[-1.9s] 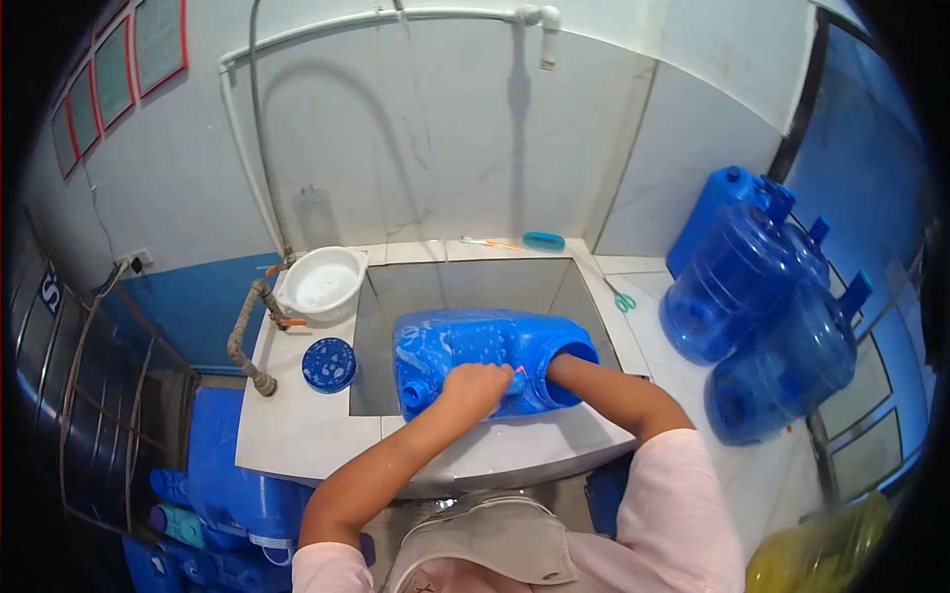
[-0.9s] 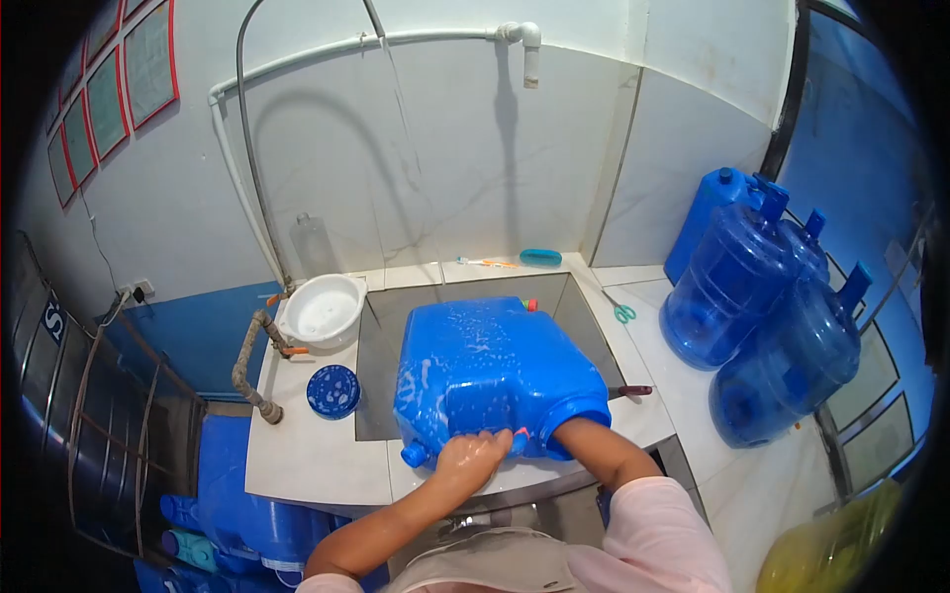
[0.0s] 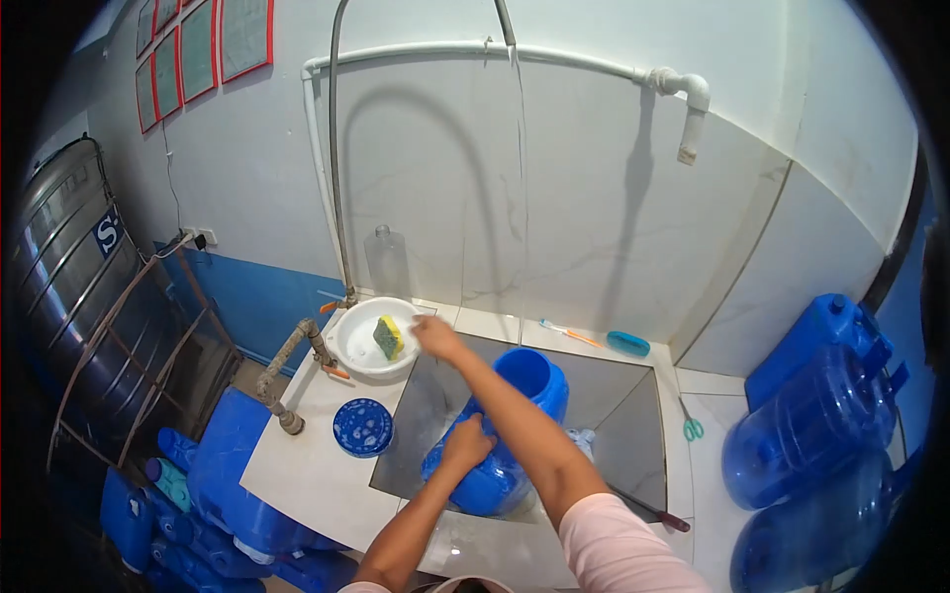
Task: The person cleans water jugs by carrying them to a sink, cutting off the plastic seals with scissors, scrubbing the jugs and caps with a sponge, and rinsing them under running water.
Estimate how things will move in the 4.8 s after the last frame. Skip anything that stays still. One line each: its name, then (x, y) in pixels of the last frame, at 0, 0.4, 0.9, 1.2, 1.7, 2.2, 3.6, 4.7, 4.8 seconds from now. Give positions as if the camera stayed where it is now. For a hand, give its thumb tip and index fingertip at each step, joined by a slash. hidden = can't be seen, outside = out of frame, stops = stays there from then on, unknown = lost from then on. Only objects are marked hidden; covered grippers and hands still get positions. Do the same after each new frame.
blue wide-mouth water jug: (497, 437) (496, 436) (518, 420) (529, 409) (533, 408) (509, 418) (546, 419) (498, 428) (500, 425)
left hand: (495, 432)/(484, 419) (473, 419)/(465, 416) (502, 386)/(488, 373) (527, 369)/(521, 353) (526, 369)/(529, 353) (496, 388)/(478, 383) (576, 378)/(578, 374) (471, 410)/(453, 406) (476, 399)/(459, 399)
right hand: (413, 325)/(416, 320) (517, 332)/(514, 336) (514, 326)/(510, 332) (513, 322)/(508, 326) (520, 324)/(512, 325) (514, 319)/(510, 323) (520, 313)/(514, 318) (521, 323)/(518, 327) (512, 323)/(509, 326)

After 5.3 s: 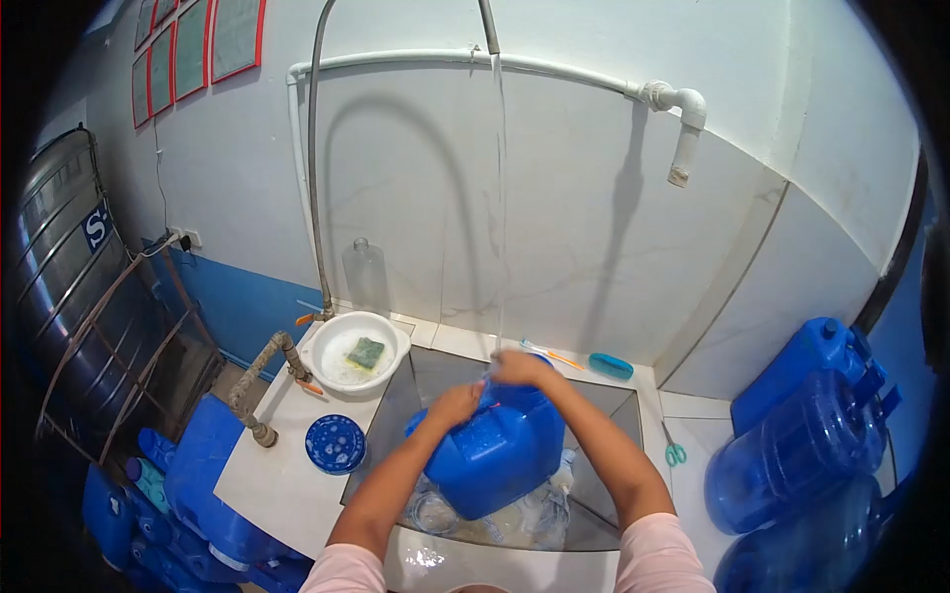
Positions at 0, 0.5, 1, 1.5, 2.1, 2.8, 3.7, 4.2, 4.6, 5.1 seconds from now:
blue wide-mouth water jug: (493, 445) (476, 449) (418, 399) (371, 390) (390, 367) (554, 428) (526, 456) (487, 452) (489, 445) (511, 444)
left hand: (484, 390)/(474, 392) (400, 459)/(410, 463) (298, 478)/(333, 480) (222, 477)/(251, 466) (265, 469)/(288, 461) (518, 437)/(505, 336) (508, 436)/(493, 407) (457, 440)/(442, 427) (457, 416)/(446, 406) (490, 410)/(488, 393)
right hand: (490, 375)/(495, 360) (464, 406)/(471, 367) (464, 264)/(481, 252) (456, 260)/(485, 258) (458, 237)/(483, 238) (579, 443)/(571, 432) (545, 417)/(560, 387) (488, 352)/(486, 358) (490, 351)/(485, 352) (491, 340)/(487, 345)

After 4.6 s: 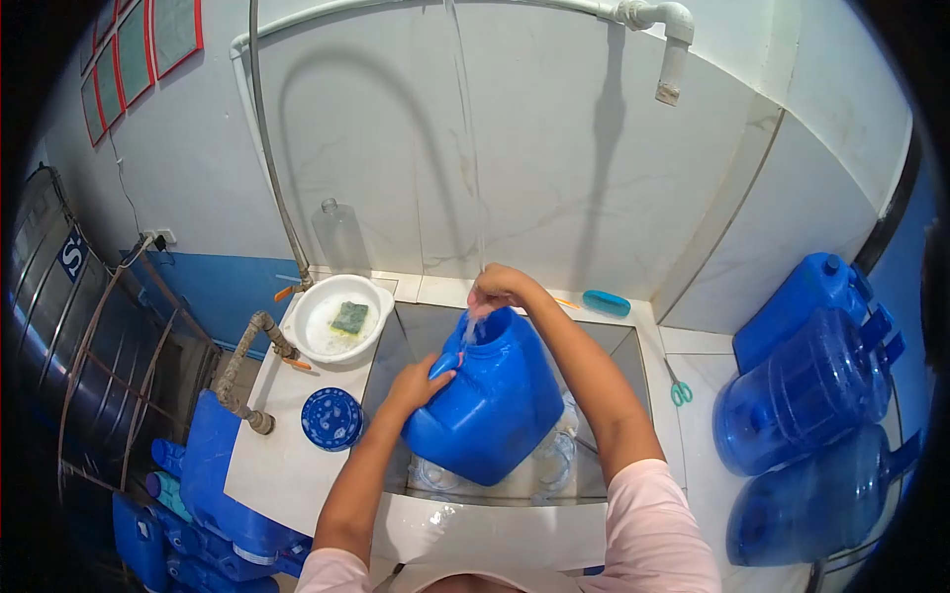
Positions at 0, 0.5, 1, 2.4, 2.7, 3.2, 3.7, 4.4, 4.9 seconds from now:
blue wide-mouth water jug: (487, 400) (508, 398) (495, 403) (423, 369) (371, 334) (379, 355) (390, 361) (448, 355) (558, 337)
left hand: (450, 373)/(437, 363) (484, 362)/(479, 344) (461, 377)/(451, 364) (346, 471)/(373, 469) (272, 463)/(296, 446) (289, 479)/(318, 466) (292, 480)/(325, 467) (222, 425)/(245, 382) (294, 344)/(295, 337)
right hand: (477, 299)/(471, 301) (476, 287)/(472, 293) (473, 283)/(471, 295) (428, 216)/(446, 197) (436, 174)/(457, 167) (426, 186)/(451, 184) (431, 198)/(456, 190) (594, 291)/(582, 284) (565, 398)/(548, 385)

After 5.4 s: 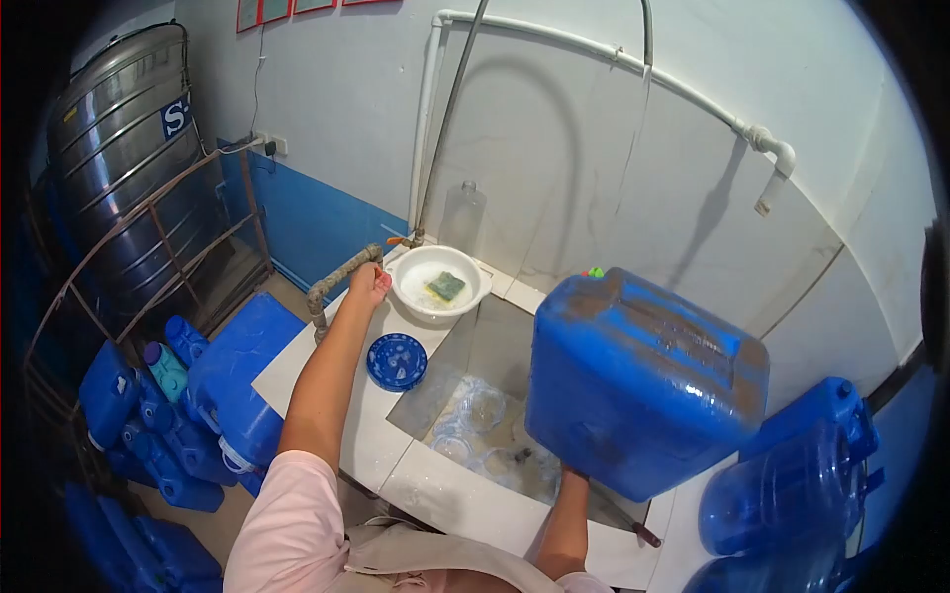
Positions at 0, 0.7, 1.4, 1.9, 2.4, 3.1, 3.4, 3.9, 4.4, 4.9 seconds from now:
blue wide-mouth water jug: (641, 385) (633, 384) (627, 378) (652, 346) (637, 364) (570, 447) (559, 469) stops
large round dark blue lid: (396, 362) (396, 362) (396, 362) (396, 362) (396, 362) (423, 340) (485, 325) (543, 358) (553, 339) (574, 317)
orange valve lever: (382, 285) (380, 288) (383, 294) (389, 303) stops
left hand: (377, 263)/(375, 266) (385, 275)/(384, 270) (391, 299)/(388, 282) (458, 280)/(461, 266) (511, 346)/(504, 323) (438, 339)/(426, 300) (470, 295)/(497, 320) (538, 327)/(538, 334) (572, 324)/(569, 322) (544, 336)/(554, 327)
right hand: (602, 429)/(590, 411) (607, 434)/(594, 413) (602, 431)/(588, 412) (589, 410)/(602, 400) (611, 434)/(624, 428) (623, 454)/(642, 449) (636, 444)/(638, 430) (568, 302)/(563, 308) (571, 295)/(568, 297) (566, 349)/(560, 330)

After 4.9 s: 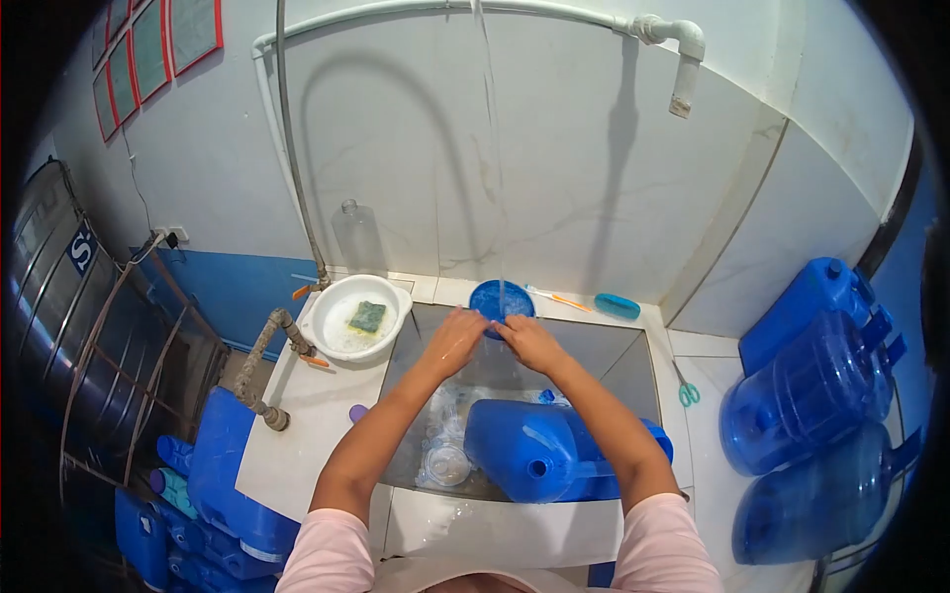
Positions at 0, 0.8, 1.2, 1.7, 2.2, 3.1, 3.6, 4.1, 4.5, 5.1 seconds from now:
blue wide-mouth water jug: (557, 449) (557, 449) (557, 449) (557, 449) (557, 449) (557, 449) (557, 449) (557, 449) (562, 431) (533, 414)
large round dark blue lid: (502, 307) (503, 308) (516, 300) (592, 332) (505, 325) (504, 315) (507, 314) (595, 348) (667, 398) (604, 398)
small purple cap: (358, 414) (438, 368) (475, 346) (507, 314) hidden hidden (546, 471) (527, 445) (513, 426) (462, 373)
left hand: (478, 338)/(485, 324) (379, 408)/(373, 398) (474, 330)/(477, 331) (504, 307)/(507, 307) (472, 367)/(467, 365) (553, 472)/(532, 470) (548, 485)/(531, 460) (552, 483)/(549, 462) (585, 438)/(583, 423) (529, 403)/(525, 389)
right hand: (509, 341)/(495, 323) (503, 346)/(490, 337) (513, 341)/(501, 327) (602, 319)/(598, 312) (503, 359)/(493, 350) (509, 351)/(497, 344) (509, 351)/(499, 344) (608, 328)/(615, 322) (688, 380)/(678, 376) (586, 433)/(561, 392)

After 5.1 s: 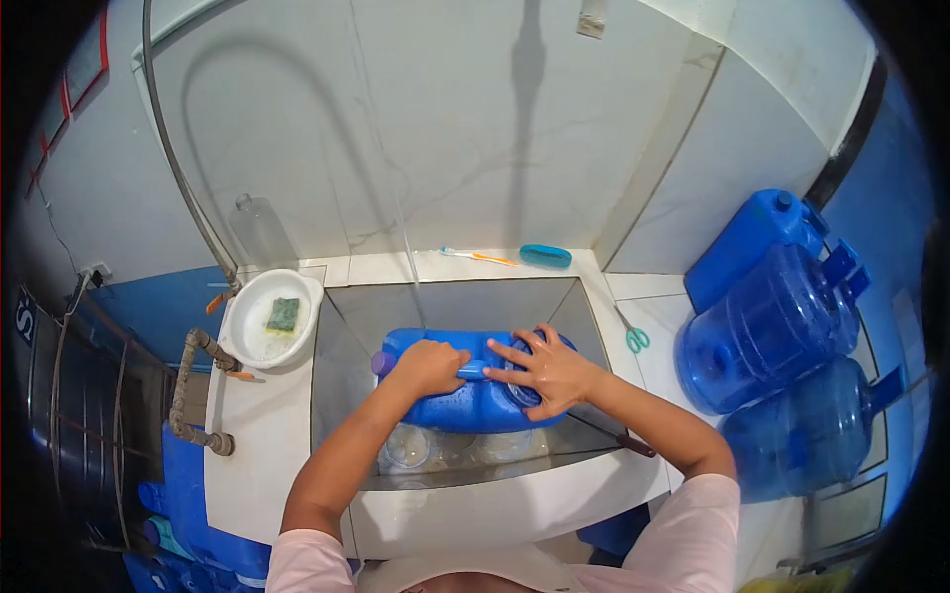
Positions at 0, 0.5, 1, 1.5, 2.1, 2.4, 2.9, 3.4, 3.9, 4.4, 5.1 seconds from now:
blue wide-mouth water jug: (475, 382) (485, 387) (422, 385) (430, 364) (402, 418) (267, 496) hidden hidden outside outside outside
large round dark blue lid: (540, 368) (549, 356) (380, 319) (451, 304) (441, 388) (133, 464) hidden hidden hidden outside hidden
small purple cap: (382, 362) (402, 406) (366, 381) (336, 358) (294, 460) outside hidden hidden hidden hidden hidden
left hand: (461, 382)/(454, 366) (483, 394)/(473, 382) (381, 378)/(365, 376) (415, 340)/(409, 318) (376, 432)/(360, 421) (188, 562)/(169, 541) unknown
right hand: (528, 407)/(491, 367) (519, 350)/(546, 314) (413, 266)/(410, 271) (394, 261)/(392, 268) (504, 268)/(496, 268) (488, 252)/(474, 249) (194, 552)/(188, 541) outside outside (190, 582)/(192, 582) (181, 582)/(175, 570)

